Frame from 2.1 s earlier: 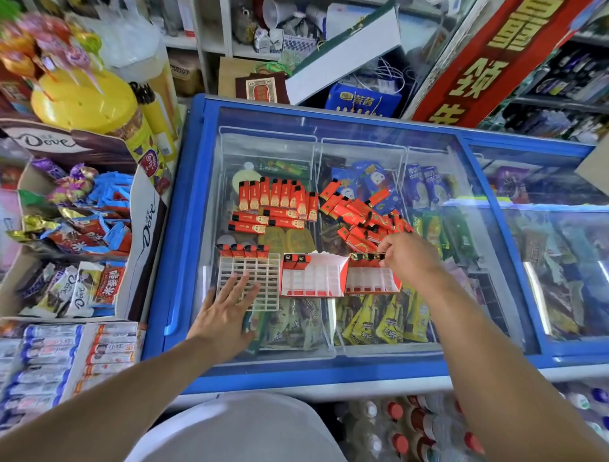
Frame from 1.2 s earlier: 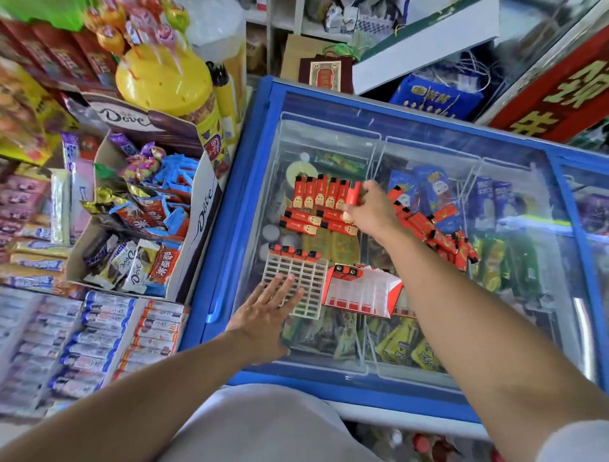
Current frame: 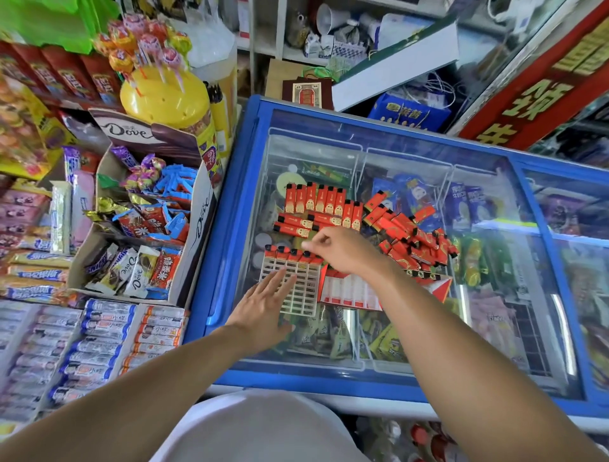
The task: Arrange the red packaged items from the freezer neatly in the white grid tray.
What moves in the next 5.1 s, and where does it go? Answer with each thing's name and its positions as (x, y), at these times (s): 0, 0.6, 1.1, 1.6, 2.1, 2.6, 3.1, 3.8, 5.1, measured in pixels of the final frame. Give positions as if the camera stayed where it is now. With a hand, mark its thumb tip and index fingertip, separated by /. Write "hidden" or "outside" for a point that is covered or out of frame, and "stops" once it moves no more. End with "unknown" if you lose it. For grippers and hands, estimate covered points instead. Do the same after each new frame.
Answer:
red lighter with black top: hidden (321, 231) (307, 223) (267, 257) stops
red lighter with black top: (292, 230) (292, 230) (292, 230) (292, 230) (292, 230) (292, 230) (284, 221) (289, 253) hidden
left hand: (293, 320)/(294, 269) (288, 317)/(285, 272) (271, 330)/(270, 275) (271, 335)/(271, 278) (272, 332)/(271, 277) (268, 341)/(272, 283) (271, 339)/(271, 280) (266, 301)/(263, 245) (270, 303)/(278, 247)
right hand: (303, 247)/(313, 246) (327, 240)/(332, 234) (305, 222)/(310, 204) (268, 266)/(274, 257) (270, 260)/(272, 252) (293, 235)/(292, 224) (289, 230)/(292, 220) (287, 255)/(286, 246) (299, 231)/(297, 216)

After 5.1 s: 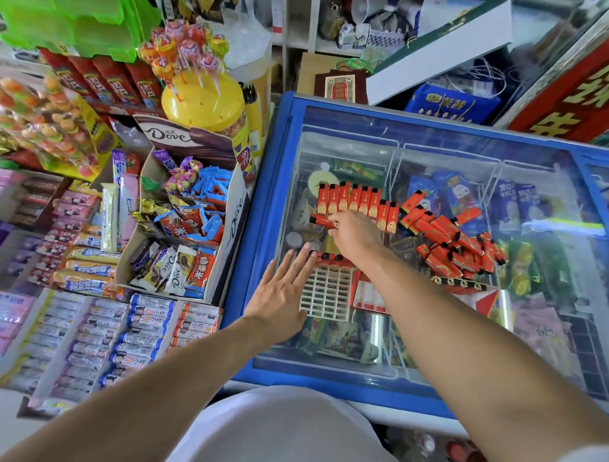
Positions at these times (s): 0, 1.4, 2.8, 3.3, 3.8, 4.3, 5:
red lighter with black top: (322, 221) (336, 263) (325, 261) hidden hidden hidden (325, 263)
red lighter with black top: (357, 222) (357, 222) (357, 222) (354, 220) (348, 226) (357, 241) (341, 263)
left hand: (302, 306)/(310, 250) (296, 337)/(303, 296) (295, 349)/(302, 300) (319, 310)/(332, 267) (314, 298)/(321, 247) (315, 303)/(322, 246) (301, 346)/(311, 297)
right hand: (331, 233)/(329, 217) (336, 266)/(333, 256) (326, 270)/(326, 265) (359, 227)/(357, 214) (355, 233)/(352, 220) (360, 232)/(362, 222) (341, 270)/(342, 260)

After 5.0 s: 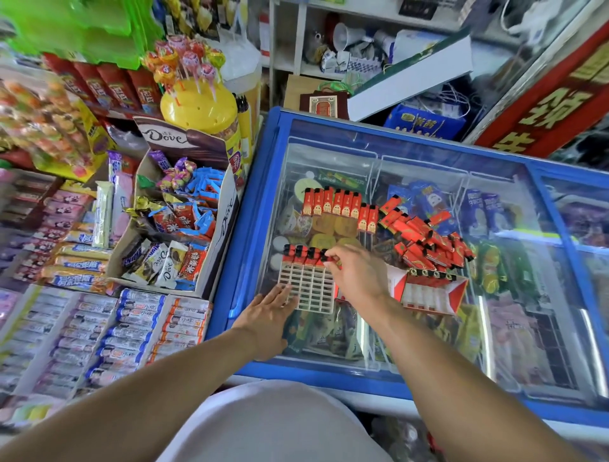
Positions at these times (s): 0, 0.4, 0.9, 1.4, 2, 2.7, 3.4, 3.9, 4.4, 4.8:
red lighter with black top: (363, 217) (363, 217) (363, 217) (363, 217) (360, 230) (359, 222) (328, 253) stops
left hand: (288, 337)/(298, 291) (286, 340)/(297, 291) (290, 333)/(298, 292) (317, 288)/(328, 241) (312, 291)/(322, 241) (309, 290)/(321, 240) (304, 292)/(314, 240) (305, 296)/(315, 243) (312, 294)/(327, 244) (314, 290)/(329, 242)
right hand: (326, 262)/(327, 253) (328, 261)/(328, 261) (322, 262)/(327, 245) (366, 224)/(365, 212) (353, 240)/(364, 215) (358, 216)/(361, 203) (330, 257)/(331, 247) (329, 260)/(330, 251) (339, 255)/(339, 252) (370, 233)/(372, 223)

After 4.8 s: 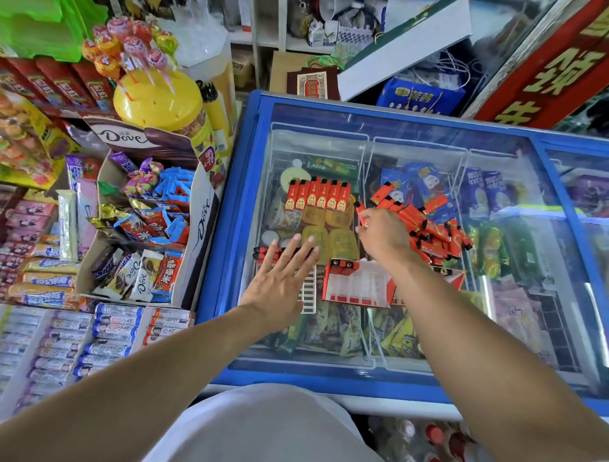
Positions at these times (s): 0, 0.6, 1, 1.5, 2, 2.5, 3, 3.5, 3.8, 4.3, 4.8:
red lighter with black top: (362, 215) (352, 215) (322, 226) (285, 260) (271, 254) stops
red lighter with black top: (343, 197) (343, 197) (343, 197) (343, 197) (343, 197) (343, 197) (343, 197) (343, 192) (315, 196) (283, 260) (281, 260)
left hand: (300, 294)/(312, 243) (307, 299)/(311, 243) (262, 319)/(267, 290) (268, 326)/(278, 281) (264, 339)/(275, 284) (267, 329)/(273, 280) (270, 322)/(273, 274) (270, 337)/(273, 275) (270, 337)/(274, 276) (272, 336)/(276, 275) (275, 334)/(277, 275)
right hand: (359, 227)/(361, 216) (359, 225)/(357, 221) (326, 219)/(332, 215) (287, 264)/(288, 256) (273, 255)/(277, 248) (269, 258)/(268, 246) (315, 216)/(316, 201) (346, 205)/(353, 198) (310, 197)/(315, 196) (285, 264)/(291, 254) (290, 263)/(290, 264)

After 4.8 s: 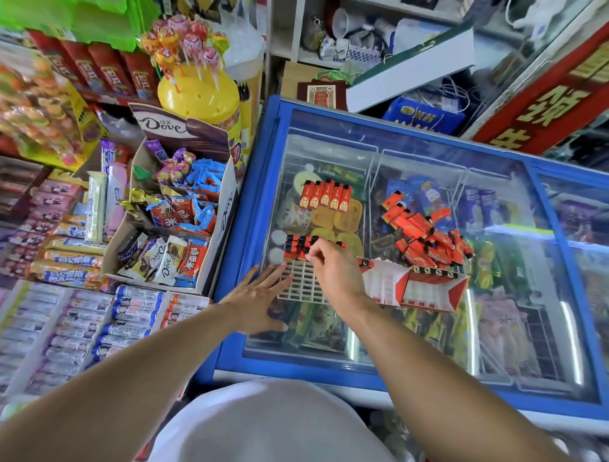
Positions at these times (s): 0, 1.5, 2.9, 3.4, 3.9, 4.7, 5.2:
red lighter with black top: hidden (419, 245) (399, 271) (433, 288) (473, 284) (466, 279) (449, 278)
left hand: (290, 325)/(294, 269) (306, 273)/(313, 219) (339, 299)/(366, 258) (357, 310)/(385, 273) (358, 334)/(380, 297) (358, 329)/(382, 293) (337, 326)/(364, 295)
right hand: (311, 257)/(312, 258) (420, 255)/(417, 249) (393, 275)/(398, 268) (434, 290)/(443, 282) (469, 286)/(471, 277) (470, 276)/(467, 274) (443, 260)/(443, 253)

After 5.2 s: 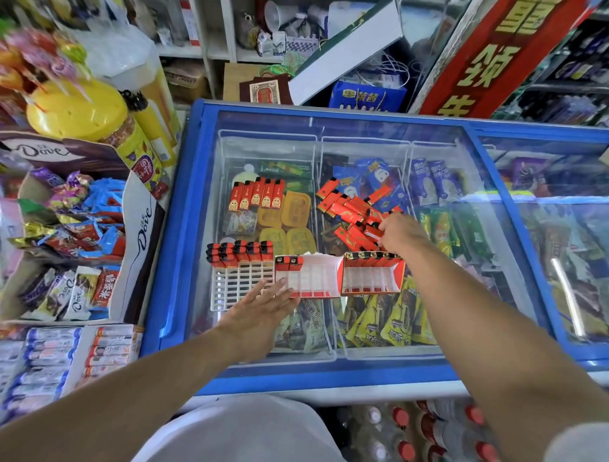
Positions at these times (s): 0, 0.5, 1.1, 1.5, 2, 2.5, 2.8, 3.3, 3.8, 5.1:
red lighter with black top: (383, 224) (363, 236) (358, 266) (351, 266) stops
red lighter with black top: hidden hidden hidden hidden hidden hidden (361, 229) (378, 267) (366, 263) (363, 263)
left hand: (276, 329)/(299, 292) (274, 334)/(299, 293) (277, 337)/(300, 295) (274, 335)/(293, 293) (280, 337)/(296, 296) (261, 323)/(258, 279) (261, 331)/(258, 284) (271, 326)/(281, 294) (275, 339)/(294, 302) (254, 326)/(252, 284)
right hand: (385, 240)/(385, 233) (358, 244)/(363, 233) (358, 273)/(363, 263) (352, 271)/(354, 258) (355, 253)/(355, 251) (366, 242)/(375, 235) (362, 237)/(368, 236) (378, 269)/(380, 255) (364, 269)/(366, 256) (363, 248)/(374, 236)

